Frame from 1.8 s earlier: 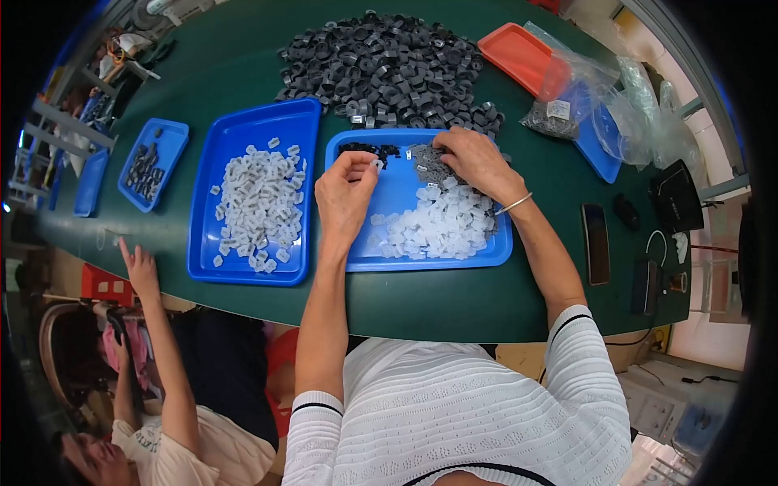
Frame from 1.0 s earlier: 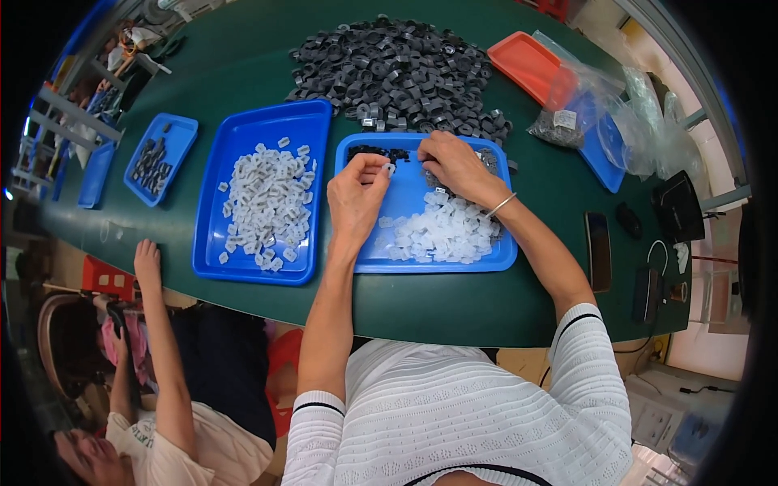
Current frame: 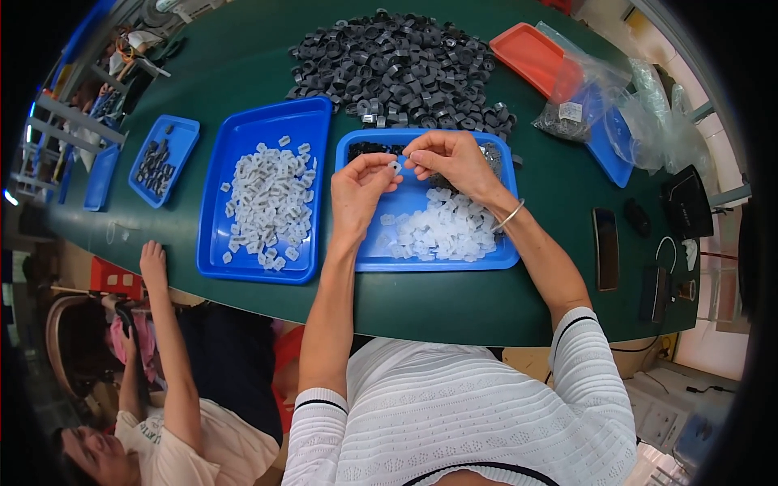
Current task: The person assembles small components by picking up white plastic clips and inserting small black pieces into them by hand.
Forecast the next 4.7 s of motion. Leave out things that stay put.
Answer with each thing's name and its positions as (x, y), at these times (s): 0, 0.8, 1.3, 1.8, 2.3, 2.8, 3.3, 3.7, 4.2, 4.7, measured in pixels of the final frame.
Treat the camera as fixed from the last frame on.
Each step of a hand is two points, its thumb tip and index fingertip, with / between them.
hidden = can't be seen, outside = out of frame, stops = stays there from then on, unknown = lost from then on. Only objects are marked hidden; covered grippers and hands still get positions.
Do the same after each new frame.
white plastic clip: (388, 220) (388, 220) (388, 220) (388, 220) (388, 220) (387, 219) (386, 180) (402, 158) (398, 162) (396, 167)
left hand: (391, 168)/(393, 159) (392, 171)/(391, 161) (396, 173)/(395, 161) (396, 172)/(396, 161) (254, 178)/(251, 171) (378, 216)/(381, 205) (382, 184)/(378, 184) (398, 159)/(395, 155) (394, 170)/(391, 161) (396, 172)/(392, 157)
right hand: (413, 157)/(408, 155) (404, 166)/(409, 168) (405, 168)/(410, 171) (403, 169)/(407, 172) (421, 154)/(421, 151) (414, 154)/(416, 154) (415, 156)/(419, 156) (408, 161)/(403, 158) stops

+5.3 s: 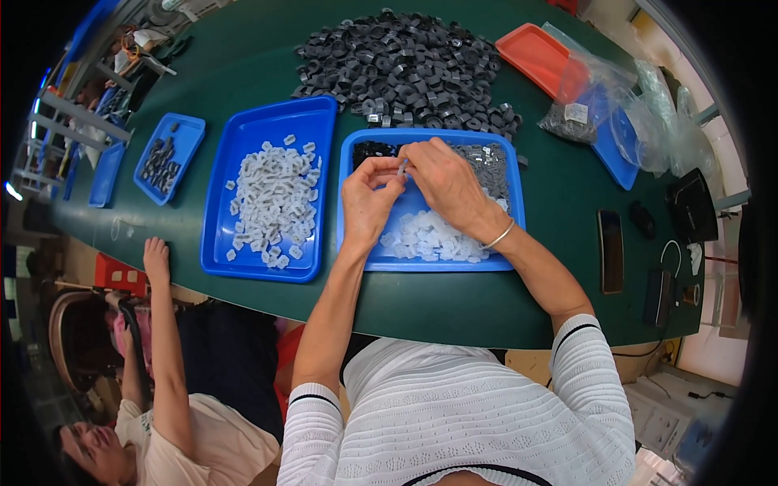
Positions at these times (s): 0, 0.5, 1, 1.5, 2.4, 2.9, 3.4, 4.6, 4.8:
white plastic clip: (402, 170) (412, 163) (422, 163) (408, 163) (382, 164) (395, 169) (389, 167) (396, 170) (396, 171)
left hand: (403, 179)/(399, 164) (408, 171)/(405, 164) (418, 172)/(413, 169) (379, 175)/(379, 168) (378, 167)/(378, 159) (393, 172)/(394, 162) (389, 173)/(387, 159) (393, 173)/(392, 163) (393, 174)/(393, 164)
right hand: (419, 175)/(411, 162) (419, 164)/(413, 141) (423, 165)/(418, 141) (413, 155)/(405, 141) (429, 149)/(431, 146) (408, 150)/(404, 147) (403, 160)/(403, 157) (403, 168)/(402, 171) (400, 171)/(402, 172)

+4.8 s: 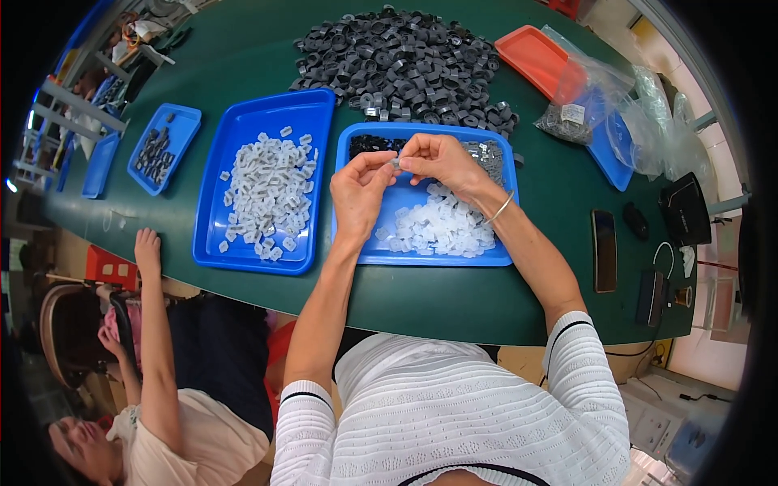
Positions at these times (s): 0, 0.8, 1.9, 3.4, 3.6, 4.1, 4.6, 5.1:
white plastic clip: hidden (383, 230) (394, 146) (400, 154) (402, 158) stops
left hand: (392, 166)/(393, 156) (311, 197)/(310, 187) (389, 149)/(390, 144) (399, 161)/(396, 156) (401, 165)/(400, 159) (402, 166)/(400, 160) (399, 163)/(397, 159) (403, 169)/(400, 162)
right hand: (400, 163)/(401, 164) (403, 173)/(401, 167) (419, 144)/(417, 142) (406, 156)/(411, 145) (408, 158)/(410, 139) (408, 163)/(407, 138) stops

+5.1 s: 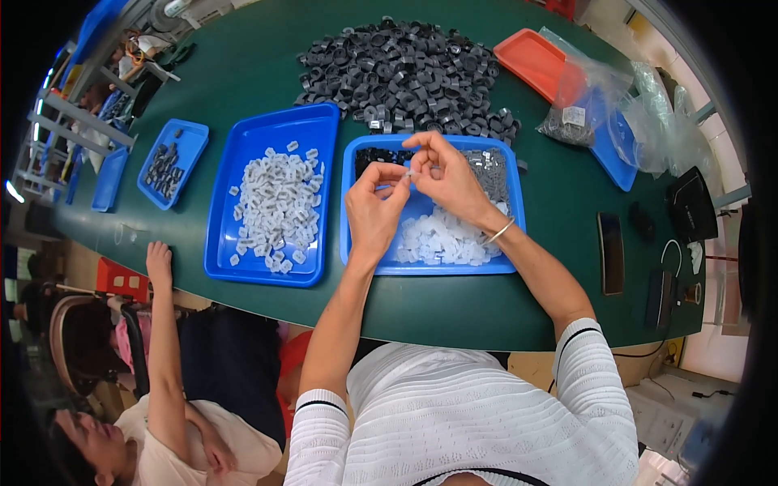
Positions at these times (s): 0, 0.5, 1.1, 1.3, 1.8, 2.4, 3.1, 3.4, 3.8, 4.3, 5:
left hand: (408, 182)/(404, 175) (414, 187)/(411, 179) (403, 181)/(401, 173) (405, 182)/(404, 172) (397, 183)/(395, 175) (400, 181)/(402, 171) (401, 182)/(399, 171) (399, 182)/(397, 170) (399, 183)/(397, 172) (400, 178)/(401, 169) (372, 211)/(372, 202)
right hand: (415, 180)/(407, 151) (417, 188)/(405, 158) (415, 177)/(407, 156) (414, 179)/(406, 158) (460, 144)/(456, 138) (449, 151)/(447, 147) (415, 174)/(408, 160) (415, 179)/(406, 160) (411, 181)/(402, 155) (410, 178)/(407, 173) (433, 175)/(432, 172)

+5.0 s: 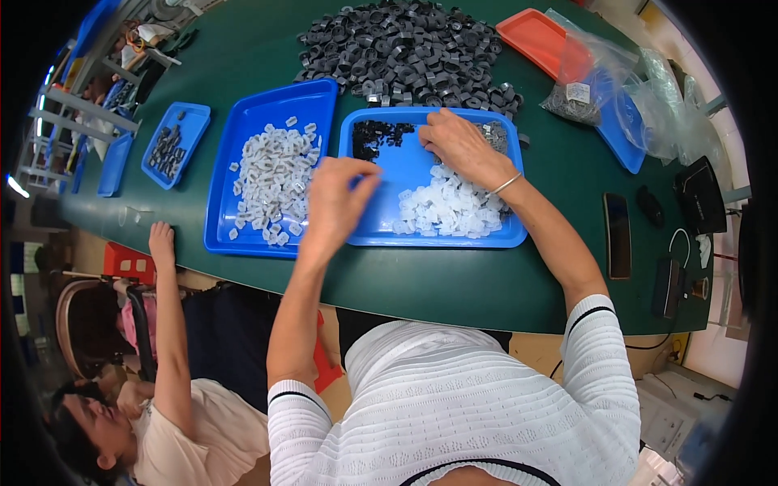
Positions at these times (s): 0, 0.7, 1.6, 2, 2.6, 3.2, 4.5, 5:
white plastic clip: hidden (374, 148) (383, 140) (390, 146) (390, 140) (394, 140) (400, 147) (399, 147)
left hand: (370, 181)/(370, 172) (370, 150)/(367, 143) (382, 143)/(382, 135) (388, 148)/(385, 140) (384, 143)/(383, 140) (389, 147)/(387, 142) (401, 156)/(394, 148) (398, 154)/(395, 144)
right hand: (434, 147)/(432, 144) (410, 148)/(406, 144) (418, 142)/(419, 138) (408, 131)/(401, 133) (396, 142)/(397, 142) (398, 142)/(404, 142) (403, 150)/(400, 133) (405, 154)/(401, 131)

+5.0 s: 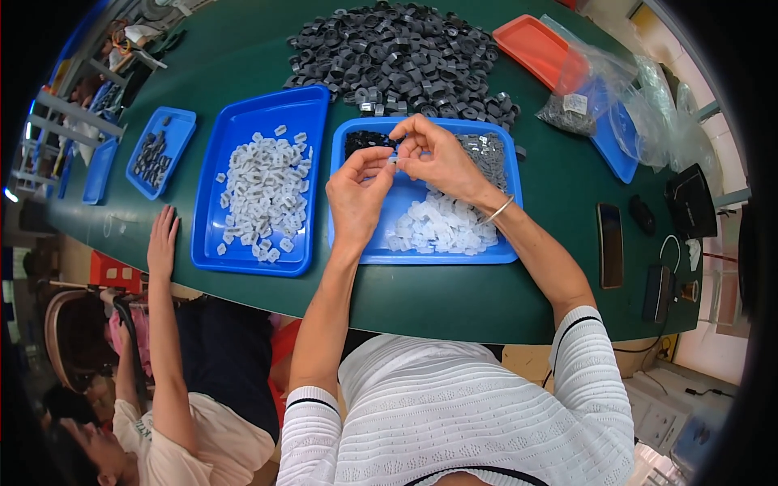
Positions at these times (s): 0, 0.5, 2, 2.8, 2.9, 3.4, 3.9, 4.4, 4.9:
left hand: (393, 166)/(389, 156) (394, 168)/(393, 160) (378, 160)/(378, 152) (381, 161)/(381, 147) (382, 161)/(381, 148) (391, 166)/(392, 163) stops
right hand: (400, 165)/(396, 141) (402, 167)/(396, 141) (429, 138)/(429, 137) (418, 125)/(419, 121) (406, 138)/(407, 139) (397, 157)/(399, 159) (405, 159)/(410, 162) (402, 165)/(408, 169) (400, 169)/(413, 169)

